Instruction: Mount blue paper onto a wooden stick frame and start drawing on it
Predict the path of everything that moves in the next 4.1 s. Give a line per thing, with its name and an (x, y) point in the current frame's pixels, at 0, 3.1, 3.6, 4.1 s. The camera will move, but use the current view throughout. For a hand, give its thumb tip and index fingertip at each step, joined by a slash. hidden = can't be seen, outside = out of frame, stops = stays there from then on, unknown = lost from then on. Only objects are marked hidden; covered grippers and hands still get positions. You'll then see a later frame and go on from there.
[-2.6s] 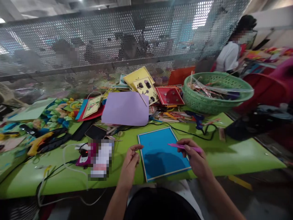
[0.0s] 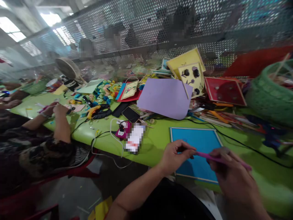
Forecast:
pink pen: (222, 161) (158, 122) stops
orange pen: hidden hidden (231, 151) outside
left hand: (198, 149)/(191, 151) (173, 130)/(175, 121) (211, 155)/(203, 153) (187, 152)/(181, 156)

